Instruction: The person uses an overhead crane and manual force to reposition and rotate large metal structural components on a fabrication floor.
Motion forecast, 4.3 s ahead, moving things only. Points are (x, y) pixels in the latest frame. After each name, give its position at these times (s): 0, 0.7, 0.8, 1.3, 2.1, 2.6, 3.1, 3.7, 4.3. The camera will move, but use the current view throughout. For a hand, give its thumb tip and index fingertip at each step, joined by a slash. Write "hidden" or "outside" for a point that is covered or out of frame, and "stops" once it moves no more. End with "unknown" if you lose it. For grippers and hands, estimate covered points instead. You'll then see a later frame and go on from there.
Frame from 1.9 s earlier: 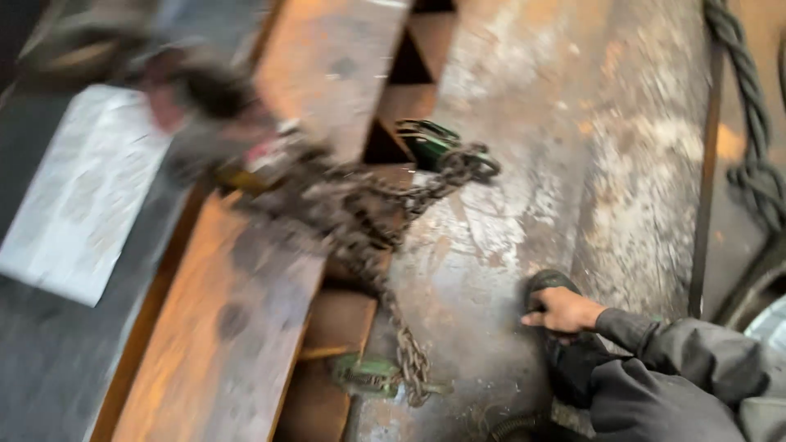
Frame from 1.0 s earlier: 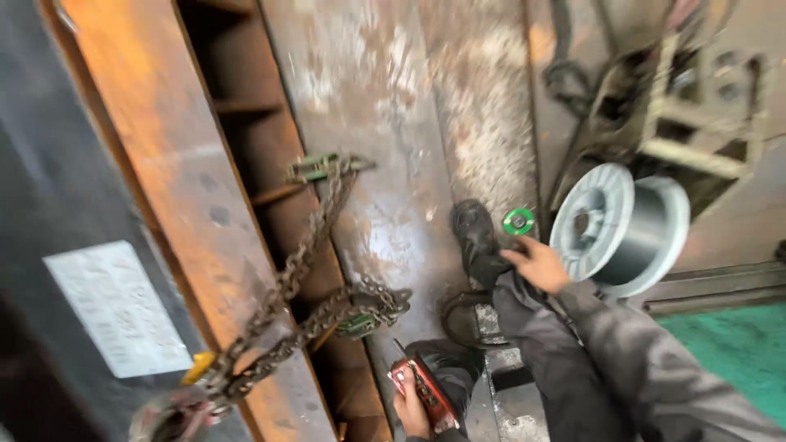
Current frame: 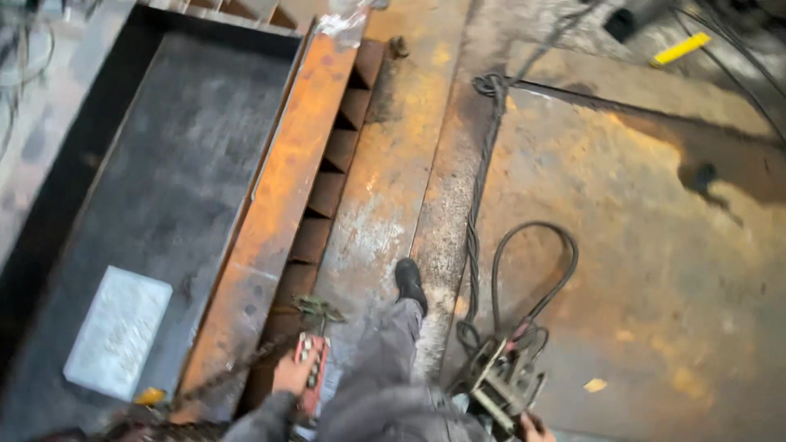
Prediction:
red crane remote control: (311, 371) (366, 242) (378, 271) (533, 334) (522, 291) (541, 282) (551, 300) (587, 290) (594, 255)
large rusty ribbed steel frame: (160, 233) (160, 233) (160, 233) (160, 233) (160, 233) (272, 169) (289, 164) (313, 200) (299, 167)
left hand: (316, 341)/(303, 351) (361, 218)/(353, 242) (371, 245)/(369, 271) (514, 320)/(534, 353) (497, 278)/(505, 300) (517, 270)/(523, 291) (527, 302)/(517, 302) (566, 311)/(553, 293) (572, 279)/(563, 261)
right hand: (529, 396)/(528, 393) (570, 216)/(570, 217) (586, 190)/(584, 190) (616, 76)/(611, 81) (601, 98)/(596, 102) (580, 94)/(575, 97) (516, 113)/(510, 117) (613, 268)/(572, 266) (615, 227)/(579, 231)

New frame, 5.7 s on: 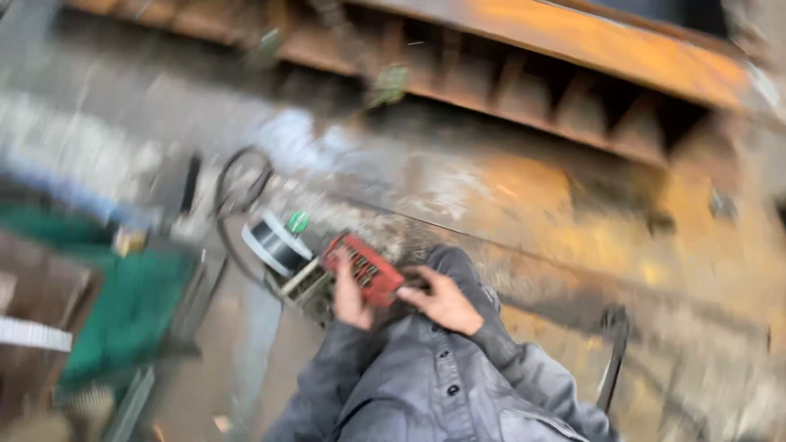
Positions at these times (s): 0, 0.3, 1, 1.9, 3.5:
red crane remote control: (365, 270) (361, 209) (193, 131) outside outside
large rusty ribbed steel frame: (491, 49) (484, 1) outside outside outside
left hand: (339, 255)/(360, 250) (331, 199)/(350, 196) (163, 138)/(178, 127) outside outside
right hand: (401, 296)/(401, 274) (397, 220)/(394, 208) (206, 111)/(203, 112) outside outside

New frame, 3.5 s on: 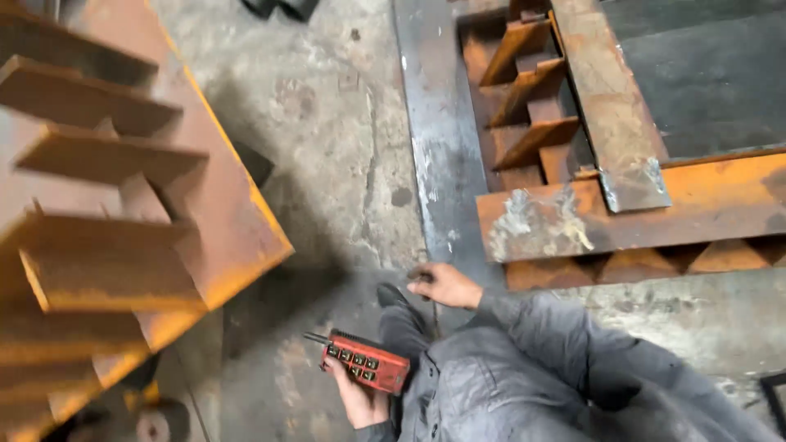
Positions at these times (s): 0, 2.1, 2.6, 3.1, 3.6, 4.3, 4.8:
red crane remote control: (367, 362) hidden hidden (270, 212) (283, 169) (285, 67) (376, 52)
long rusty flat steel bar: (604, 92) (596, 100) (563, 91) (481, 83) (421, 56) stops
right hand: (409, 291)/(409, 278) (602, 107)/(628, 120) (570, 123)/(594, 124) (422, 126)/(431, 137) (445, 198)/(452, 205) (465, 129)/(478, 136) (468, 85)/(467, 96)

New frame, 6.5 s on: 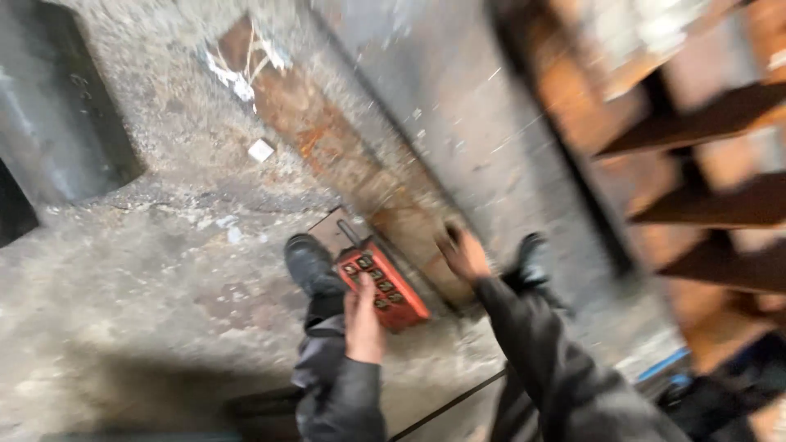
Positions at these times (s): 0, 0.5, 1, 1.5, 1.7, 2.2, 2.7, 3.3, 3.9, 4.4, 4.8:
red crane remote control: (382, 285) (482, 393) outside outside outside outside outside outside outside outside outside
large rusty ribbed steel frame: (688, 160) (688, 160) (688, 160) outside outside outside outside outside outside outside outside
long rusty flat steel bar: (350, 166) (403, 237) stops
right hand: (441, 243)/(448, 227) (600, 369)/(605, 357) outside outside outside outside outside outside outside outside outside

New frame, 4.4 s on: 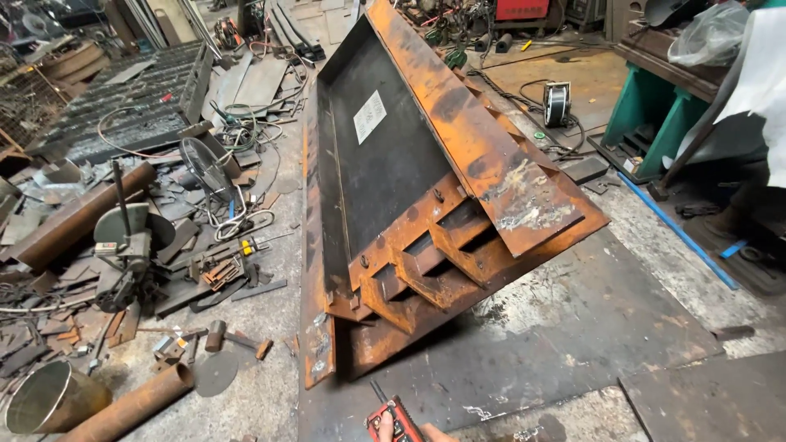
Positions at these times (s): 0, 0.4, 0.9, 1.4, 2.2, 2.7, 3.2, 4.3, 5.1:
red crane remote control: (394, 424) (391, 433) outside outside outside outside outside outside outside
large rusty ribbed steel frame: (405, 184) (408, 183) (412, 197) (411, 216) (406, 225) (401, 228) (378, 216) (328, 229) (328, 232)
right hand: (410, 437)/(417, 418) outside/(416, 435) outside/(414, 440) outside outside outside outside/(438, 441) outside/(441, 427) outside/(436, 427)

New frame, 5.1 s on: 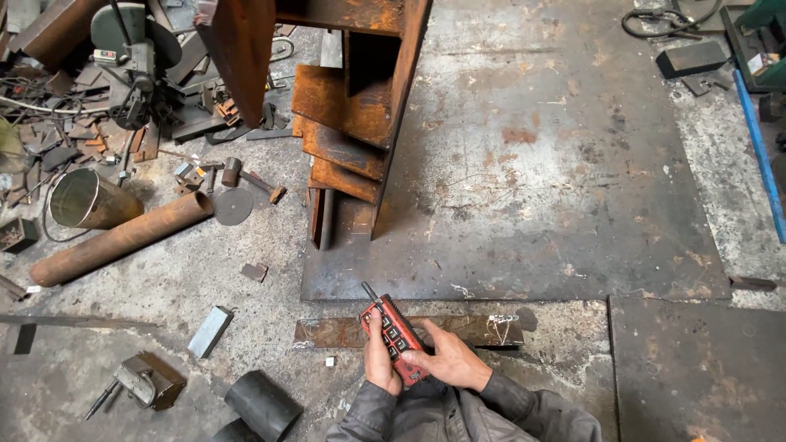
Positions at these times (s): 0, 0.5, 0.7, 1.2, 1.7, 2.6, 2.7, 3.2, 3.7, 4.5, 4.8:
red crane remote control: (395, 340) (398, 338) (399, 339) (400, 340) (408, 346) (409, 348) (409, 348) (409, 348) (409, 346) (403, 347) (399, 340)
large rusty ribbed steel frame: (332, 92) (327, 92) (316, 91) (361, 86) (477, 125) (496, 93) (492, 90) (490, 84) (498, 83) (491, 78) (432, 118)
left hand: (372, 314)/(393, 318) (377, 312)/(395, 316) (377, 311)/(398, 317) (377, 313)/(399, 321) (386, 318)/(407, 322) (387, 321)/(407, 324) (387, 321)/(407, 325) (386, 320)/(408, 328) (387, 319)/(409, 327) (381, 321)/(400, 327) (373, 324)/(388, 322)
right hand: (405, 356)/(412, 322) (407, 354)/(415, 321) (408, 355)/(417, 322) (409, 358)/(418, 322) (419, 364)/(424, 328) (420, 364)/(424, 330) (421, 363)/(426, 330) (421, 361)/(427, 329) (420, 361)/(423, 329) (416, 362)/(422, 330) (413, 343)/(412, 309)

